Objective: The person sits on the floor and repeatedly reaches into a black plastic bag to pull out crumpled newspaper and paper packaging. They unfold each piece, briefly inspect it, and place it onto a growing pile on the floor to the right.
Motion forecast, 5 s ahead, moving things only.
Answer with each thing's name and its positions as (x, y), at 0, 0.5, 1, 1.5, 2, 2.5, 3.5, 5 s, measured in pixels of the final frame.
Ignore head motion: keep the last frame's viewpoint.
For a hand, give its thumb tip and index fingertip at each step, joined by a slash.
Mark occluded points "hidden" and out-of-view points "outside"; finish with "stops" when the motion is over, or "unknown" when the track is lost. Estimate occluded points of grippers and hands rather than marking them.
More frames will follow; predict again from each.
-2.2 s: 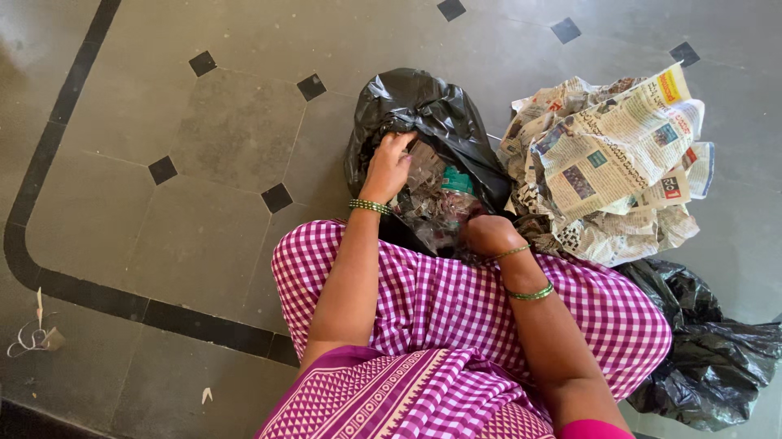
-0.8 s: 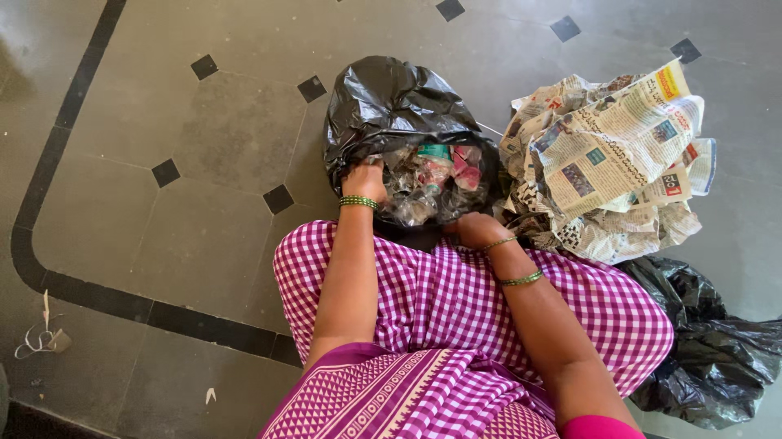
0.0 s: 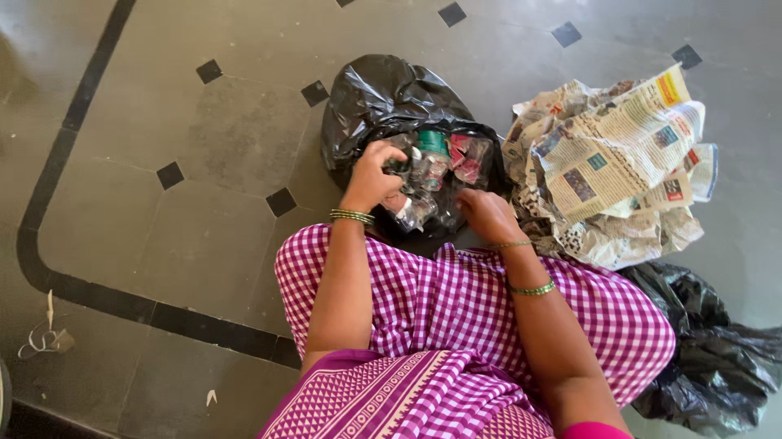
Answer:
black plastic bag of mixed waste: (409, 144) (407, 141) (407, 141) (407, 141) (407, 141) (408, 143) (408, 158) (403, 158)
newspaper piece with dark green photo: (403, 180) (454, 187) (463, 169) (458, 165) (449, 170) (491, 163) (464, 160) (452, 152)
left hand: (397, 180)/(401, 158) (440, 194)/(454, 163) (441, 187)/(437, 154) (437, 180)/(430, 148) (436, 189)/(437, 158) (393, 152)/(393, 135) (407, 138)/(428, 152) (415, 151)/(417, 148)
right hand: (462, 206)/(460, 200) (459, 204)/(463, 182) (480, 184)/(486, 177) (480, 184)/(489, 181) (460, 203)/(477, 158) (512, 170)/(520, 170) (495, 171)/(490, 167) (480, 185)/(507, 148)

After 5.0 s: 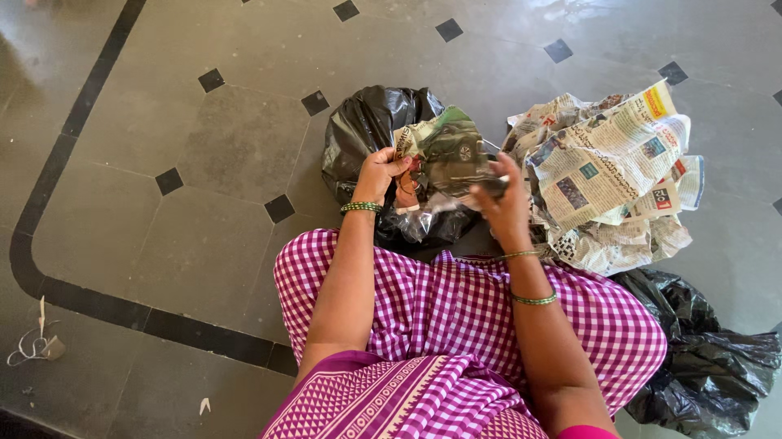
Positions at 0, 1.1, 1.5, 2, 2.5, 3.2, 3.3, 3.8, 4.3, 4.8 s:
black plastic bag of mixed waste: (397, 165) (402, 167) (402, 166) (392, 165) (387, 160) stops
newspaper piece with dark green photo: (445, 159) (514, 179) (489, 236) (456, 224) (458, 221) (663, 145) (661, 145) (476, 166) (447, 182) (453, 182)
left hand: (409, 158)/(410, 155) (370, 136)/(374, 126) (368, 134)/(373, 124) (346, 133)/(349, 119) (345, 132)/(346, 120) (350, 135)/(351, 123) (351, 135)/(353, 124) (418, 164)/(415, 151) (433, 175)/(433, 169) (430, 172)/(426, 167)
right hand: (473, 190)/(498, 154) (528, 200)/(538, 166) (493, 235)/(489, 217) (455, 215)/(453, 202) (464, 218)/(462, 200) (644, 188)/(686, 170) (641, 186)/(682, 172) (488, 193)/(500, 174) (469, 194)/(476, 180) (486, 194)/(495, 176)

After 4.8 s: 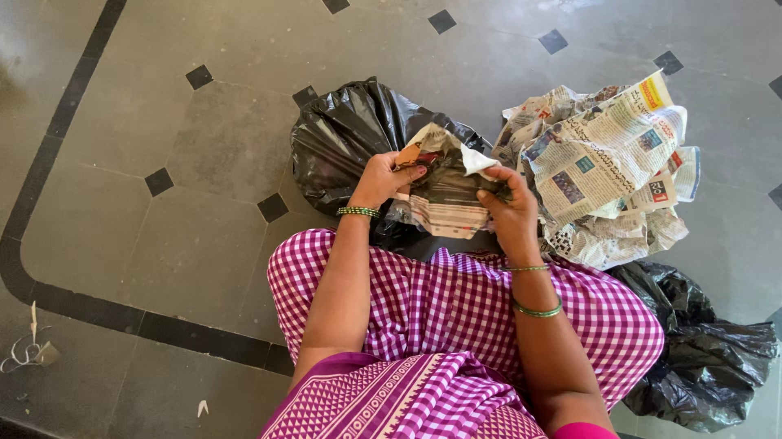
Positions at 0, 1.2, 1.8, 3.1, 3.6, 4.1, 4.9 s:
newspaper piece with dark green photo: (445, 180) (611, 145) (618, 164) stops
newspaper piece with yellow and red ad: hidden hidden hidden (407, 171) (422, 189) (429, 191) (445, 205)
left hand: (422, 170)/(419, 165) (402, 157)/(404, 161) (376, 138)/(383, 139) (353, 135)/(363, 136) (405, 174)/(398, 142) (411, 176)/(406, 175) (441, 195)/(432, 199)
right hand: (480, 192)/(488, 173) (605, 183)/(641, 169) (591, 171)/(607, 157) (439, 175)/(442, 166) (466, 191)/(461, 184) (455, 187)/(463, 182) (478, 188)/(473, 186)

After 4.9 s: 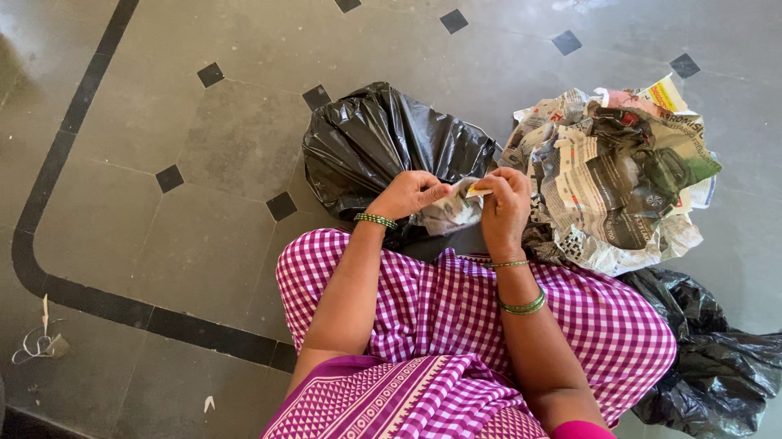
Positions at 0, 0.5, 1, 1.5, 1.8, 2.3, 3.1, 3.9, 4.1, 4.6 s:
newspaper piece with yellow and red ad: (453, 205) (456, 217) (438, 175) (441, 170) (445, 167) (446, 192) (459, 167) (668, 138) (655, 140) (656, 145)
left hand: (450, 195)/(441, 198) (445, 192)/(446, 191) (416, 153)/(421, 159) (405, 144)/(411, 149) (403, 143)/(411, 150) (416, 160)/(422, 156) (413, 154)/(415, 161) (408, 153)/(415, 161) stops
right hand: (488, 188)/(482, 186) (465, 193)/(470, 192) (510, 172)/(511, 159) (464, 182)/(469, 164) (477, 184)/(485, 172) (489, 181)/(495, 162) (516, 176)/(522, 167) (707, 191)/(735, 177) (679, 182)/(713, 173) (686, 189)/(734, 180)

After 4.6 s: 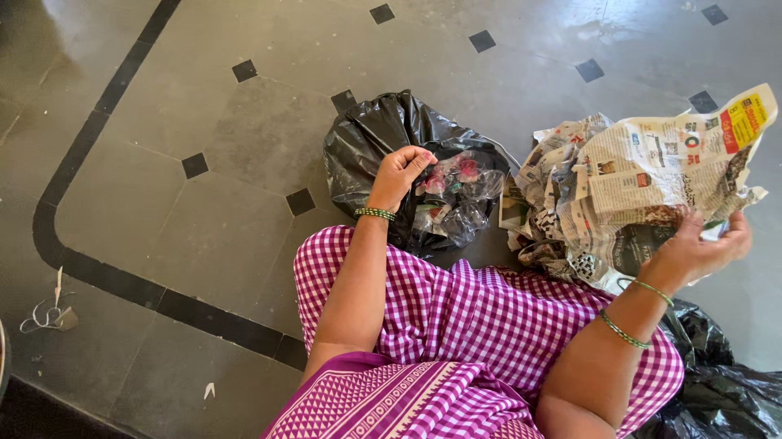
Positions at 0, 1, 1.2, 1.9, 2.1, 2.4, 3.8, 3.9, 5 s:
small green printed paper: hidden hidden hidden (427, 198) (427, 199) (442, 198) (473, 184) stops
left hand: (427, 156)/(433, 161) (409, 141)/(414, 144) (407, 140)/(413, 144) (406, 165)/(416, 151) (409, 168)/(419, 153) (433, 170)/(445, 162) (457, 186)/(459, 180) (459, 186)/(457, 184) (449, 163)/(443, 166)
right hand: (695, 216)/(742, 210) (444, 263)/(448, 267) (446, 256)/(438, 251) (461, 218)/(453, 216) (450, 223)/(437, 219) (448, 219)/(439, 214) (476, 192)/(482, 167) (474, 189)/(477, 171) (477, 189)/(476, 182)

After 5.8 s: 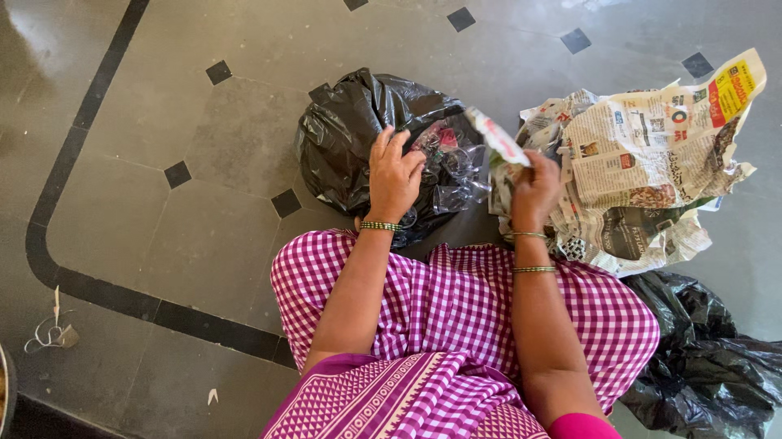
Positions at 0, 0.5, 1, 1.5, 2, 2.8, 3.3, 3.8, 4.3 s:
black plastic bag of mixed waste: (391, 154) (389, 154) (385, 155) (385, 156) (383, 157) (380, 159) (383, 160) (380, 154) (376, 147)
small green printed paper: (501, 146) (464, 158) (438, 168) (515, 141) (486, 168) (503, 161) stops
left hand: (420, 162)/(420, 158) (384, 174)/(392, 165) (383, 165)/(383, 153) (383, 166)/(383, 153) (393, 164)/(385, 154) (390, 165)/(384, 153) (371, 163)/(375, 148) (335, 154)/(346, 142) (321, 158)/(324, 136)
right hand: (525, 164)/(523, 155) (464, 190)/(469, 164) (448, 193)/(441, 173) (516, 168)/(540, 149) (497, 183)/(497, 152) (487, 192)/(480, 181) (469, 205)/(471, 191) (426, 196)/(421, 179) (422, 139)/(412, 109)

